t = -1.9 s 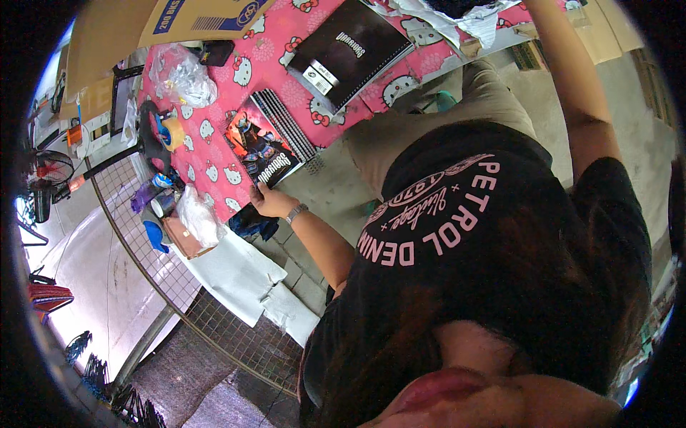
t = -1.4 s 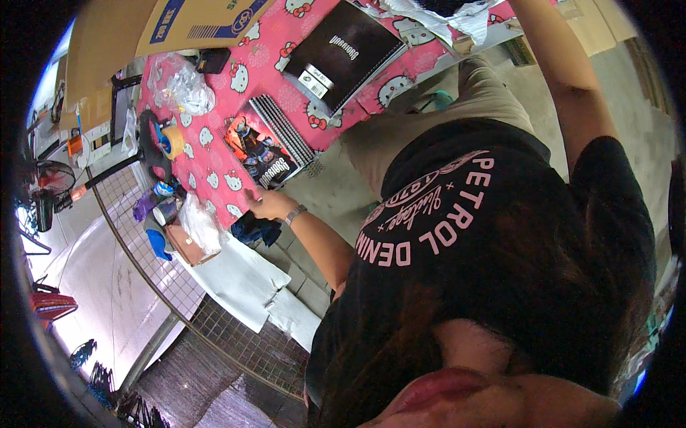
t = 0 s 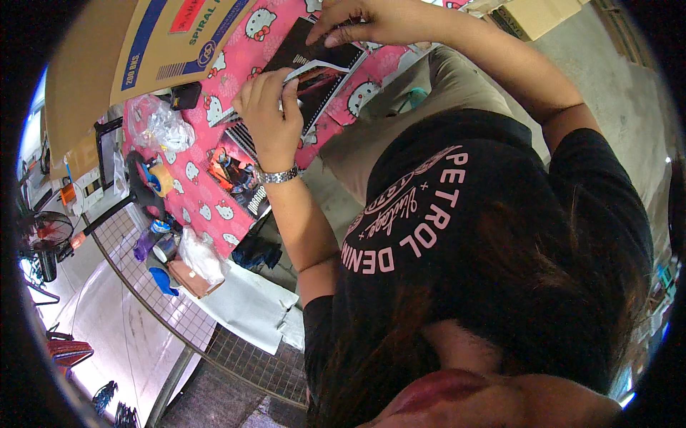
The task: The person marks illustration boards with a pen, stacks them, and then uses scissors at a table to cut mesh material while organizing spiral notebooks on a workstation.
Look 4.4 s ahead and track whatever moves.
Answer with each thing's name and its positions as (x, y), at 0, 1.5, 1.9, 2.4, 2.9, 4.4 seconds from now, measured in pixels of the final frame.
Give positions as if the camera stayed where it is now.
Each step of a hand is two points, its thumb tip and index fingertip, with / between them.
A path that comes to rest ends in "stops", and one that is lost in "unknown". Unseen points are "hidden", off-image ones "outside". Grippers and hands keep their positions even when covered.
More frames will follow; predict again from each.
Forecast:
Warriors spiral notebook: (298, 73) (309, 59) (304, 65) (294, 83) (292, 84) (298, 80)
dark green rubber pad: hidden hidden (303, 42) (315, 44) (309, 64) (282, 67)
black spiral binding coil: (364, 45) (360, 55) (374, 65) (377, 70) (364, 72) (342, 64)
left hand: (293, 81)/(288, 73) (310, 65)/(302, 48) (306, 76)/(304, 57) (312, 85)/(295, 75) (316, 86)/(285, 75) (300, 87)/(263, 80)
right hand: (333, 45)/(320, 41) (339, 55)/(318, 40) (322, 57)/(304, 36) (328, 30)/(305, 35) (331, 62)/(305, 64) (299, 63)/(277, 67)

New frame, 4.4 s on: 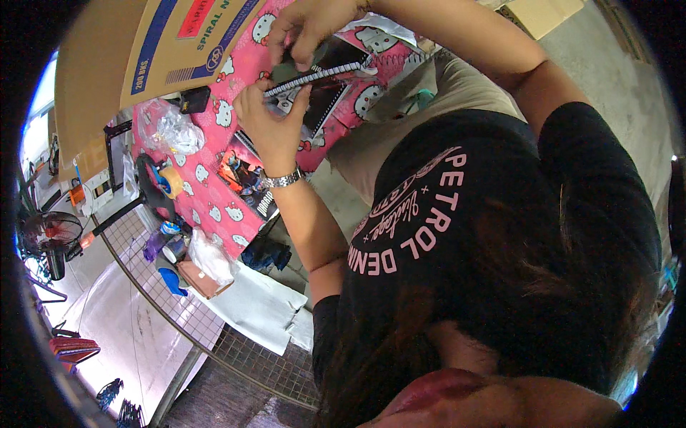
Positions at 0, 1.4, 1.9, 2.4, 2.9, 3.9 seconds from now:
Warriors spiral notebook: (305, 82) (311, 80) (303, 93) (302, 86) (306, 73) (294, 61)
dark green rubber pad: (289, 71) (272, 61) (254, 97) (243, 75) (256, 16) hidden
black spiral binding coil: (348, 67) (353, 65) (336, 85) (332, 75) (301, 66) (268, 59)
left hand: (307, 90)/(271, 83) (277, 101)/(262, 95) (265, 106)/(246, 102) (267, 105)/(243, 99) (260, 102)/(238, 97) (260, 109)/(253, 106)
right hand: (306, 66)/(285, 70) (278, 64)/(273, 67) (277, 89)/(266, 90) (255, 69)/(246, 64) (278, 13)/(266, 10) (338, 82)/(306, 49)

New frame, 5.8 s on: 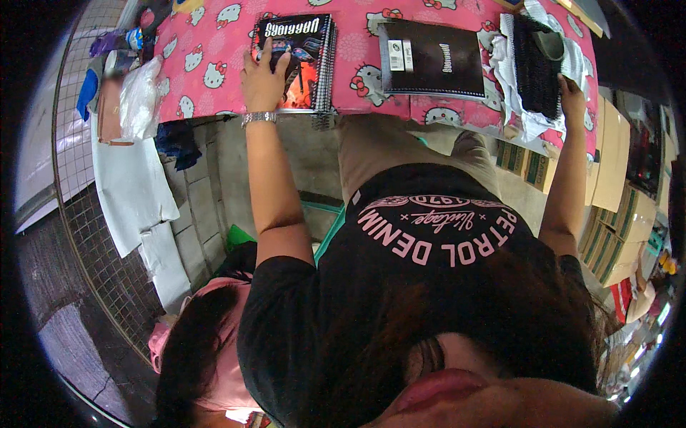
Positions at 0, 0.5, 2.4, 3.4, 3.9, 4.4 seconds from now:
Warriors spiral notebook: (433, 59) (433, 59) (432, 44) (443, 44) (462, 53) (475, 64)
black spiral binding coil: hidden hidden (519, 77) (511, 80) (502, 85) (504, 85)
left hand: (289, 56)/(268, 38) (295, 46)/(271, 31) (477, 62)/(475, 49) (471, 60)/(467, 48) (469, 56)/(465, 42) (477, 75)/(497, 58)
right hand: (560, 75)/(562, 76) (589, 80)/(586, 73) (525, 75)/(511, 62) (506, 82)/(501, 63) (501, 81)/(494, 65) (496, 83)/(507, 71)

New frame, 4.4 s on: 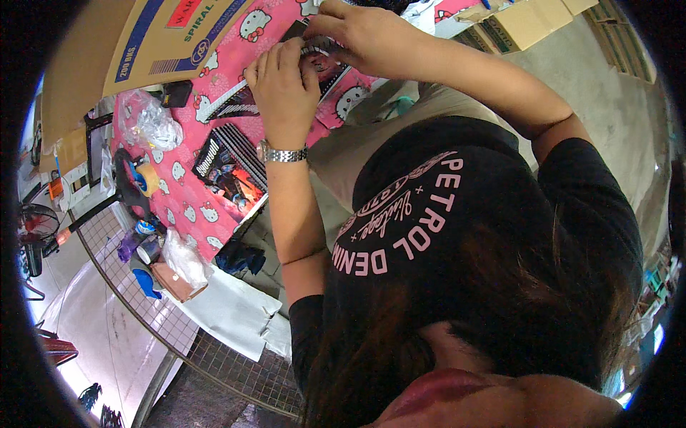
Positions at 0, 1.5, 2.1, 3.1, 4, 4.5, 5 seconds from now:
Warriors spiral notebook: (295, 62) (286, 87) (282, 88) (297, 79) (290, 58) (285, 75) (287, 63)
dark green rubber pad: hidden (309, 61) (276, 63) (263, 66) hidden hidden hidden
blue-handled pliers: hidden hidden hidden hidden outside (305, 79) (305, 122)
black spiral binding coil: (327, 46) (344, 76) (331, 75) (333, 73) (267, 47) (262, 65) (261, 62)
left hand: (308, 64)/(297, 37) (301, 92)/(278, 76) (278, 95)/(253, 82) (264, 95)/(244, 84) (244, 110)/(243, 108) (253, 106)/(243, 99) (255, 107)/(245, 98)
right hand: (319, 55)/(315, 34) (318, 59)/(299, 66) (276, 59)/(267, 66) (264, 68)/(256, 69) outside (328, 82)/(301, 41) (288, 127)/(278, 120)

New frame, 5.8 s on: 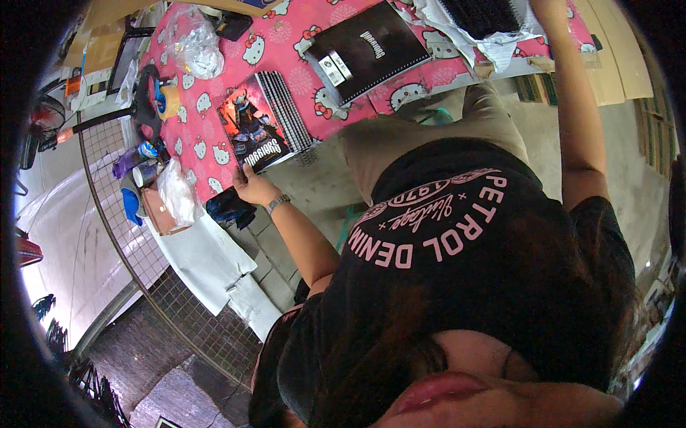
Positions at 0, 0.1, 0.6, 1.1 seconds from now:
left hand: (245, 165)/(239, 166) (246, 163)/(240, 163) (254, 142)/(242, 143) (401, 82)/(404, 64)

